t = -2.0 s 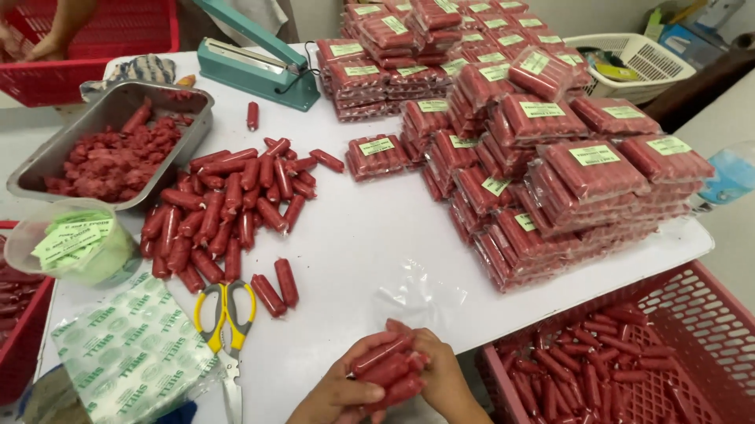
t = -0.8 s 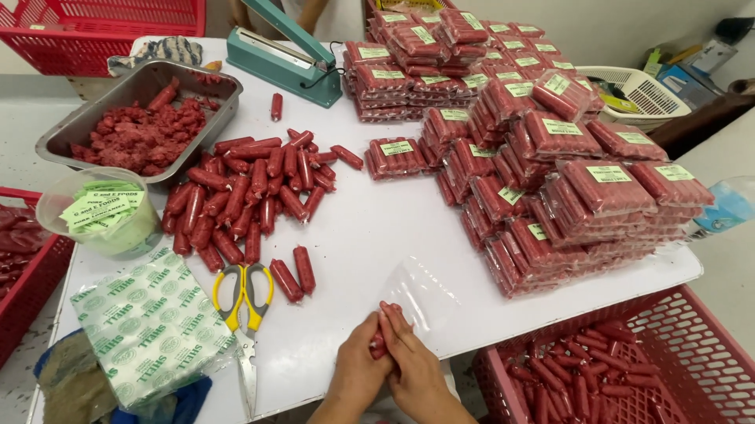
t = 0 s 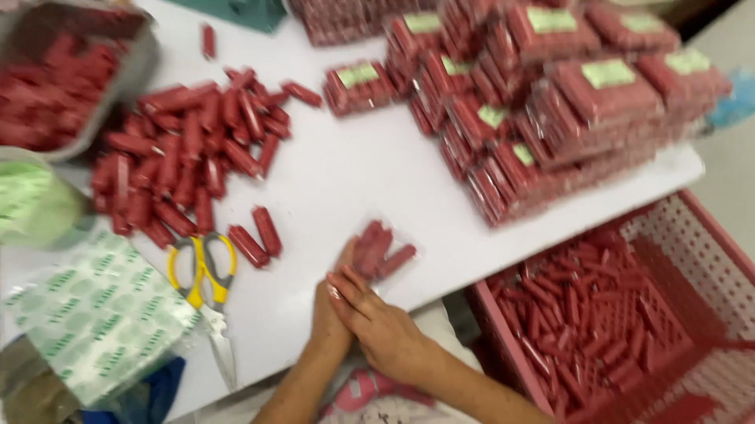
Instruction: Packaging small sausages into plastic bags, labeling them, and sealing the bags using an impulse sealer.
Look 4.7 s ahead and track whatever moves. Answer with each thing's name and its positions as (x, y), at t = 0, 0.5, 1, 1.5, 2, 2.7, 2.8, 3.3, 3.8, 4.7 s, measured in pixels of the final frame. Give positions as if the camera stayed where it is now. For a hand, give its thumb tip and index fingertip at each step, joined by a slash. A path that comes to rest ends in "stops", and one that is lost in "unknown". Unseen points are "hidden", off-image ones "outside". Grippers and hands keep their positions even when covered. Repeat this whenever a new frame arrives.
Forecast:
bunch of red sausages: (380, 252) (366, 254) (366, 257) (354, 244) (355, 250) (355, 251) (355, 250) (360, 250) (374, 233) (378, 236)
clear plastic bag: (369, 261) (354, 256) (354, 256) (345, 249) (338, 264) (337, 264) (338, 262) (353, 254) (371, 241) (373, 252)
small red sausage: (248, 246) (248, 246) (248, 246) (248, 246) (269, 269) (298, 301) (318, 289) (355, 254) hidden hidden
left hand: (337, 273)/(341, 241) (349, 262)/(341, 240) (361, 276)/(353, 264) (347, 271)/(354, 263) (271, 225)/(247, 205) (292, 312)/(282, 295) (312, 303)/(303, 287) (342, 287)/(347, 261) (366, 255)/(365, 259) (346, 310)/(343, 320)
right hand: (364, 323)/(332, 292) (389, 251)/(385, 241) (376, 262)/(369, 245) (373, 247)/(365, 234) (370, 249)/(366, 222) (374, 249)/(366, 225) (374, 248)/(367, 224) (377, 250)/(376, 214) (378, 204)/(360, 184) (368, 263)/(354, 260)

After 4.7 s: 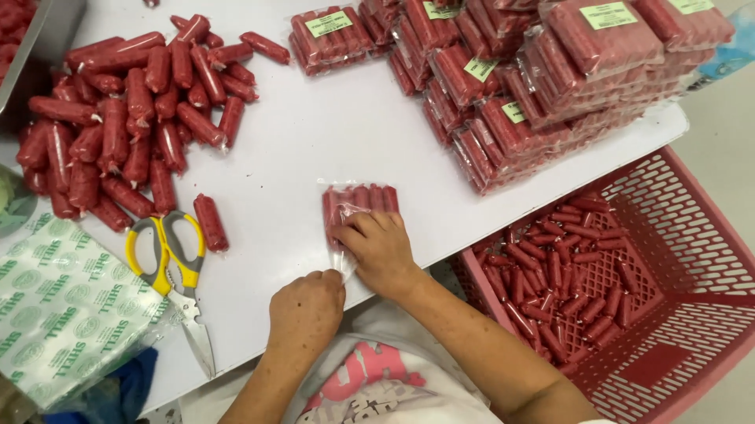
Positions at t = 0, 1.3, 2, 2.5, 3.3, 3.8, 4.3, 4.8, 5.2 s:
bunch of red sausages: (360, 208) (352, 222) (358, 215) (370, 214) (373, 212) (365, 228) (341, 260) (360, 253) (349, 234)
clear plastic bag: (355, 226) (341, 246) (332, 227) (349, 220) (349, 221) (342, 229) (347, 256) (351, 241) (349, 234)
light green paper label: hidden hidden outside (332, 214) (366, 213) (364, 222) hidden hidden hidden
left hand: (330, 287)/(326, 297) (168, 240)/(141, 270) outside (319, 219)/(320, 218) (292, 239)/(323, 256) (298, 269)/(297, 266) (313, 275)/(312, 254) (379, 290)/(374, 257) (345, 253)/(345, 215)
right hand: (351, 238)/(335, 235) (350, 211)/(331, 193) (366, 246)/(375, 191) (370, 253)/(378, 180) (378, 176)/(356, 159) (321, 185)/(319, 190) (409, 229)/(396, 233) (381, 222)/(407, 164) (373, 243)/(379, 184)

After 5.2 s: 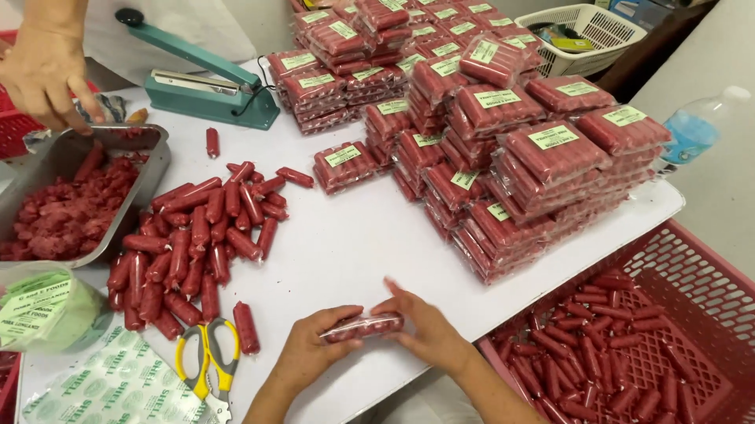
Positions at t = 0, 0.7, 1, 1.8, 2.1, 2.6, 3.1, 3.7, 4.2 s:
bunch of red sausages: (362, 327) (342, 154) stops
clear plastic bag: (362, 327) (341, 153) stops
clear plastic bag: hidden hidden hidden hidden hidden (276, 416) (403, 303) (386, 285) (386, 285)
small red sausage: (212, 143) (212, 143) (212, 143) (212, 143) (212, 143) (212, 143) (212, 143) (212, 143) (273, 148)
left hand: (360, 346)/(359, 310) (341, 142)/(333, 149) (347, 144)/(328, 166) outside outside outside (386, 319)/(360, 332) (225, 156)/(212, 145) (265, 163)/(278, 161)
right hand: (384, 335)/(385, 281) (398, 298)/(412, 253) (401, 296)/(415, 252) outside outside (317, 365)/(302, 362) (383, 341)/(378, 300) (383, 351)/(381, 304) (382, 350)/(380, 306)

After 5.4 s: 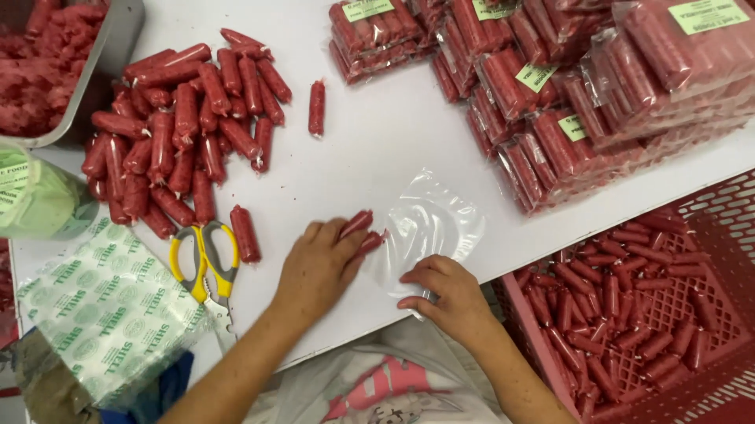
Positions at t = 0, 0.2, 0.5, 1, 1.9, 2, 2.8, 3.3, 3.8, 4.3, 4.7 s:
clear plastic bag: (429, 236) (433, 226) (431, 227) (431, 227) (436, 226) (437, 226) (439, 227) (435, 230) (431, 232) (418, 230) (407, 248)
bunch of red sausages: (360, 234) (354, 249) (354, 249) (367, 241) (358, 250) (358, 250) (358, 250) (358, 250) (341, 229) (382, 304) (369, 374)
small red sausage: (316, 107) (316, 107) (321, 99) (356, 230) (352, 234) (352, 234) (352, 234) (352, 234) hidden hidden hidden
small red sausage: (262, 144) (262, 144) (262, 144) (262, 144) hidden hidden (333, 250) (310, 219) (341, 227) hidden hidden
left hand: (362, 258)/(364, 231) (339, 181)/(331, 151) (322, 120)/(323, 93) (361, 257)/(361, 239) (277, 147)/(269, 118) (284, 160)/(290, 135) (337, 263)/(324, 216) (298, 239)/(310, 210) (328, 267)/(358, 231) (374, 325)/(378, 274) (350, 396)/(378, 339)
right hand: (399, 304)/(402, 279) (402, 284)/(404, 281) (412, 279)/(413, 273) (410, 292)/(397, 284) (412, 285)/(396, 280) (416, 285)/(398, 280) (437, 313)/(392, 283) (439, 315)/(387, 288) (437, 306)/(388, 284) (432, 310)/(419, 254) (386, 283)/(393, 273)

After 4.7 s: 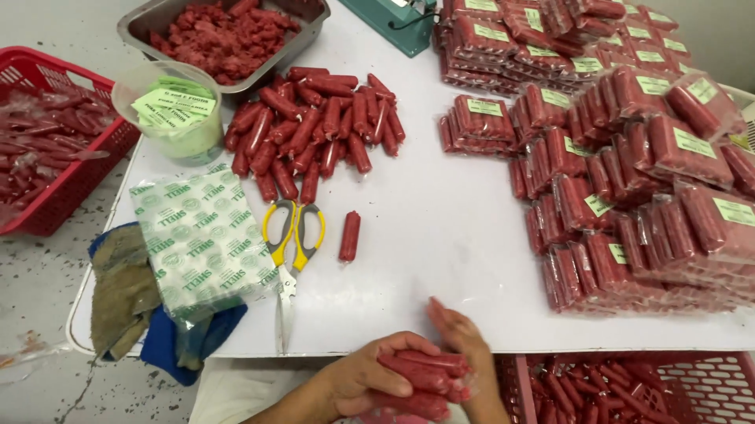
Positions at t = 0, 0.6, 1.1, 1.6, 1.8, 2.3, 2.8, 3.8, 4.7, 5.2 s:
small red sausage: (349, 237) (349, 237) (349, 237) (349, 237) (349, 237) (349, 237) (349, 237) (437, 295) hidden hidden
clear plastic bag: (462, 294) (449, 297) (491, 298) (430, 301) (421, 293) (408, 294) (409, 302) (427, 298) (438, 283) (429, 302)
bunch of red sausages: (419, 384) (416, 351) (431, 319) (441, 309) (442, 299) (427, 289) (427, 296) (434, 293) (446, 281) (439, 284)
left hand: (409, 392)/(435, 356) (419, 373)/(432, 336) (424, 340)/(440, 293) (419, 336)/(429, 275) (414, 317)/(427, 271) (414, 316)/(422, 292) (314, 317)/(350, 306) (415, 317)/(416, 310) (398, 297)/(374, 262) (376, 338)/(371, 343)
right hand: (434, 317)/(435, 313) (440, 373)/(438, 309) (422, 357)/(419, 300) (408, 380)/(384, 318) (380, 389)/(360, 368) (446, 297)/(451, 281) (451, 300)/(454, 274) (478, 301)/(463, 266) (407, 355)/(428, 302) (420, 292)/(417, 279)

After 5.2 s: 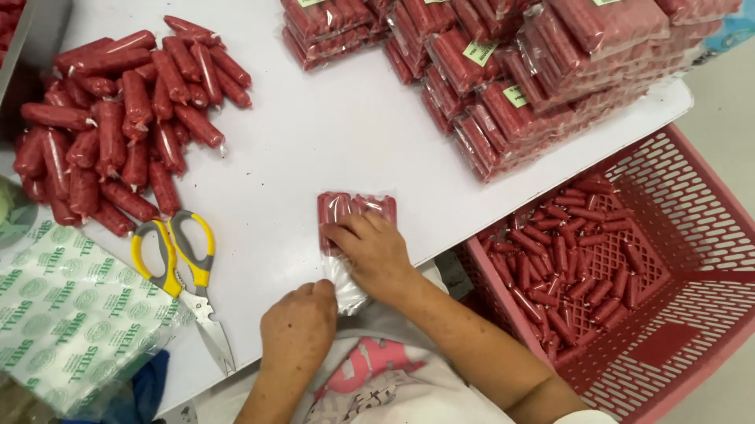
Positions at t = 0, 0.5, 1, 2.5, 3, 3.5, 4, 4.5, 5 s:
clear plastic bag: (354, 241) (366, 241) (371, 243) (325, 256) (326, 252) (328, 254) (334, 252) (351, 247) (354, 247)
bunch of red sausages: (357, 218) (364, 226) (373, 229) (356, 250) (357, 245) (361, 247) (365, 246) (373, 243) (372, 244)
light green paper label: hidden hidden hidden hidden hidden outside outside (344, 244) (359, 242)
left hand: (323, 301)/(320, 307) (356, 249)/(354, 247) (369, 268)/(358, 249) outside outside outside outside (339, 239)/(336, 240) (354, 251)/(346, 249)
right hand: (336, 240)/(326, 229) (385, 302)/(380, 298) (373, 308)/(372, 304) (351, 287)/(336, 224) (363, 270)/(348, 229) (364, 268)/(349, 232) (366, 295)/(350, 217) (378, 289)/(359, 200) (372, 288)/(353, 210)

